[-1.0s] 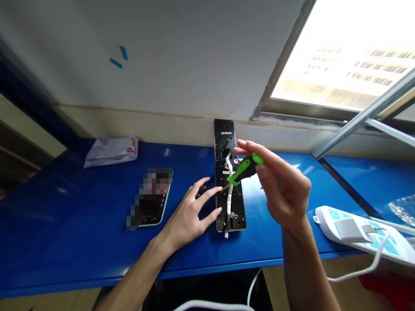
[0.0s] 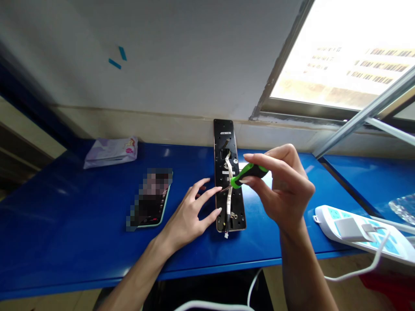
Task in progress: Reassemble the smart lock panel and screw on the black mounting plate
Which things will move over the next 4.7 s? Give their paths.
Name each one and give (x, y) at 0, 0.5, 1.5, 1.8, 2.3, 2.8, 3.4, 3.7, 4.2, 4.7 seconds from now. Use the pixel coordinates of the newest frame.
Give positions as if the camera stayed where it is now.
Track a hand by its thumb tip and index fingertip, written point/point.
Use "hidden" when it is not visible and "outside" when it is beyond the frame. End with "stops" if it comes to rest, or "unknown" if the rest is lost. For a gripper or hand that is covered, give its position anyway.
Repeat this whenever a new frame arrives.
green and black screwdriver: (246, 175) (246, 172) (237, 177) (239, 171) (238, 178) (233, 177) (250, 174) (306, 161) (309, 166) (304, 166)
left hand: (217, 209)/(220, 189) (217, 209)/(220, 189) (217, 209)/(219, 187) (217, 209)/(219, 187) (217, 209)/(219, 188) (217, 209)/(220, 188) (217, 200)/(221, 183) (246, 173)/(257, 171) (255, 179)/(257, 184) (258, 187)/(258, 190)
right hand: (245, 176)/(248, 154) (252, 171)/(249, 148) (242, 180)/(237, 159) (249, 171)/(236, 149) (243, 180)/(240, 161) (241, 179)/(228, 161) (241, 184)/(252, 157) (282, 169)/(326, 142) (296, 169)/(318, 153) (292, 169)/(311, 153)

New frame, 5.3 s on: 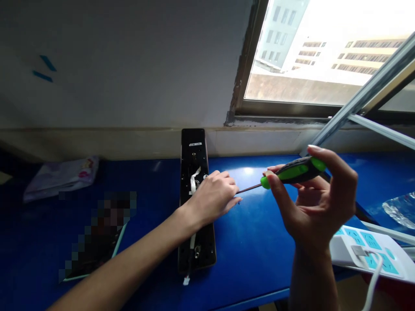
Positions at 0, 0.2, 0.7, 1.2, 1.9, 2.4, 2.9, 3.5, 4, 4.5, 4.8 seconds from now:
green and black screwdriver: (290, 173) (278, 161) (191, 148) (167, 159) (175, 149) (170, 147) (161, 158) (168, 151) (170, 150) (162, 154) (162, 149)
left hand: (239, 200)/(234, 198) (228, 193)/(224, 194) (196, 201)/(195, 186) (192, 207)/(190, 181) (187, 198)/(189, 181) stops
right hand: (269, 178)/(306, 148) (252, 170)/(291, 127) (183, 165)/(182, 115) (166, 172)/(147, 141) (188, 152)/(164, 125) (190, 148)/(160, 123) (174, 161)/(152, 132) (186, 151)/(157, 128) (187, 148)/(161, 123) (173, 159)/(147, 133) (178, 153)/(141, 124)

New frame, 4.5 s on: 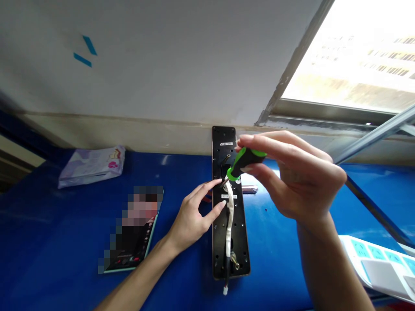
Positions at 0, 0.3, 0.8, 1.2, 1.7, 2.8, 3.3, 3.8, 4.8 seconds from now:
green and black screwdriver: (243, 162) (242, 156) (243, 157) (241, 157) (241, 159) (318, 141) (291, 173) (291, 171) (298, 162)
white wrapped lock cable: (230, 222) (230, 222) (230, 222) (230, 222) (230, 222) (232, 221) (229, 243) (231, 236) (214, 197)
small black screw: (266, 210) (266, 210) (266, 210) (266, 210) (266, 210) (266, 210) (266, 210) (270, 207) (232, 202)
left hand: (222, 201)/(222, 182) (222, 202)/(222, 181) (222, 201)/(221, 182) (222, 202)/(221, 182) (222, 202)/(221, 182) (226, 193)/(231, 175) (265, 208)/(267, 211) (259, 206)/(261, 201) (238, 212)/(236, 200)
right hand: (245, 166)/(238, 137) (252, 160)/(233, 126) (250, 160)/(241, 130) (255, 158)/(237, 132) (245, 165)/(242, 133) (287, 155)/(318, 116) (281, 177)/(284, 164) (282, 175)/(286, 163) (279, 172)/(295, 141)

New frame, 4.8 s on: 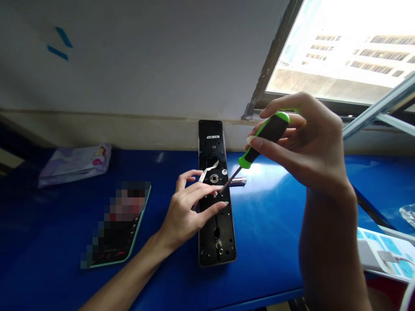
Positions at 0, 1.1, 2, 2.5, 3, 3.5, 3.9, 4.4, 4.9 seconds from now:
green and black screwdriver: (263, 141) (263, 138) (258, 151) (248, 166) (242, 159) (247, 165) (248, 169) (250, 169) (243, 169)
white wrapped lock cable: (199, 188) (197, 194) (199, 184) (199, 184) (202, 174) stops
left hand: (222, 201)/(221, 191) (217, 194)/(214, 197) (225, 206)/(224, 189) (226, 210)/(225, 190) (220, 203)/(216, 175) (223, 203)/(218, 176) stops
right hand: (246, 152)/(261, 122) (247, 148)/(266, 118) (243, 166)/(243, 135) (235, 180)/(229, 166) (249, 163)/(220, 128) (252, 169)/(234, 139) (249, 174)/(234, 145) (242, 168)/(241, 141) (246, 166)/(240, 140)

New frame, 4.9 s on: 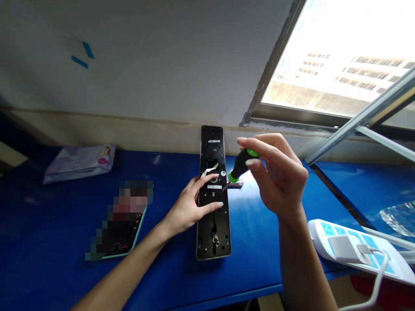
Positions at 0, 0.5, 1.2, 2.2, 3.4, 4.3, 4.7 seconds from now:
green and black screwdriver: (241, 164) (246, 164) (250, 164) (247, 164) (250, 171) (243, 174) (254, 179)
right hand: (244, 162)/(240, 141) (259, 162)/(248, 139) (253, 163)/(251, 142) (255, 165)/(251, 138) (247, 174)/(248, 150) (243, 185)/(241, 154) (251, 186)/(257, 160)

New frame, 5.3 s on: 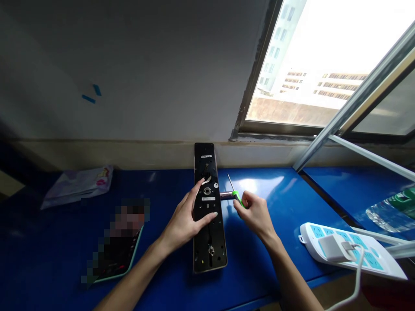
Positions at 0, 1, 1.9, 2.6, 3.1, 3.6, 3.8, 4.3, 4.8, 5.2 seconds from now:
green and black screwdriver: (237, 198) (228, 211) stops
white wrapped lock cable: (204, 181) (209, 221) stops
left hand: (214, 212)/(203, 179) (207, 202)/(208, 195) (193, 190)/(189, 176) (199, 194)/(196, 176) (191, 191)/(191, 200) (192, 195)/(195, 201) (191, 193)/(192, 202) (192, 195)/(184, 209) stops
right hand: (233, 200)/(247, 209) (218, 184)/(221, 178) (222, 185)/(221, 177) (219, 184)/(221, 178) (220, 186)/(221, 179) (218, 194)/(219, 188) (217, 194)/(218, 188) stops

